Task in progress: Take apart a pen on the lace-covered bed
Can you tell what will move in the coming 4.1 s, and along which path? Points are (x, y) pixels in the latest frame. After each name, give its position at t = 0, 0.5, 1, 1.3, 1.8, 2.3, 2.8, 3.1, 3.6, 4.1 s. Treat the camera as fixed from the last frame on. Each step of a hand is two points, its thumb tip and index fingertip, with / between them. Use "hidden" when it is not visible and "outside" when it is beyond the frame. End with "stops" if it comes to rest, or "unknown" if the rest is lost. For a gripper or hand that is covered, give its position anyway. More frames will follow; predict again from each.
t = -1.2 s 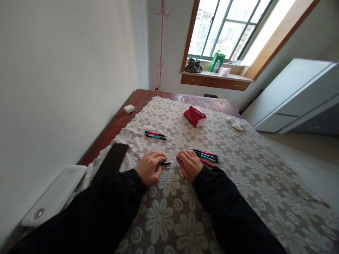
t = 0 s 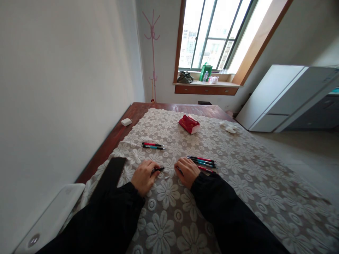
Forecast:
left hand: (158, 171)/(160, 170) (158, 171)/(160, 171) (158, 172)/(160, 170) (158, 172)/(160, 171) (158, 172)/(160, 171) (158, 171)/(160, 169) (152, 176)/(158, 173) (156, 176)/(158, 175) stops

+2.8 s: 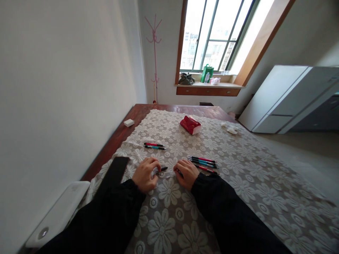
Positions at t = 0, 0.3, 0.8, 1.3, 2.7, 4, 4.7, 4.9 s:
left hand: (154, 175)/(160, 172) (158, 175)/(160, 174) (159, 173)/(160, 174) (159, 174)/(161, 174) (159, 170)/(163, 168) (161, 169)/(165, 166) (159, 173)/(166, 170) (160, 174)/(166, 170)
right hand: (176, 171)/(175, 173) (175, 172)/(174, 173) (174, 172)/(174, 173) (175, 172)/(174, 174) (179, 167)/(178, 168) (172, 174)/(172, 165) (180, 165)/(178, 167) (180, 165)/(178, 168)

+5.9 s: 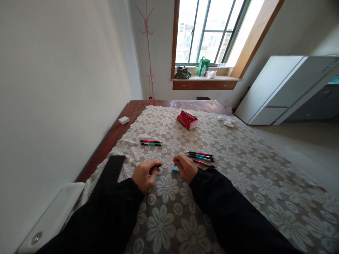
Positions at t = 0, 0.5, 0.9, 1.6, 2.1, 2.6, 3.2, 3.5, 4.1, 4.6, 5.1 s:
blue pen barrel: (176, 171) (176, 171) (176, 171) (176, 171) (176, 171) (176, 171) (176, 171) (176, 171) (179, 162) (178, 162) (176, 163)
right hand: (177, 161)/(175, 164) (174, 163)/(173, 164) (173, 164)/(171, 164) (170, 166)/(171, 164) (171, 165)/(170, 164) (171, 166)/(170, 165) (171, 167)/(170, 160) (183, 154)/(180, 157) (178, 165)/(176, 163) (179, 164)/(177, 162) (176, 165)/(174, 164)

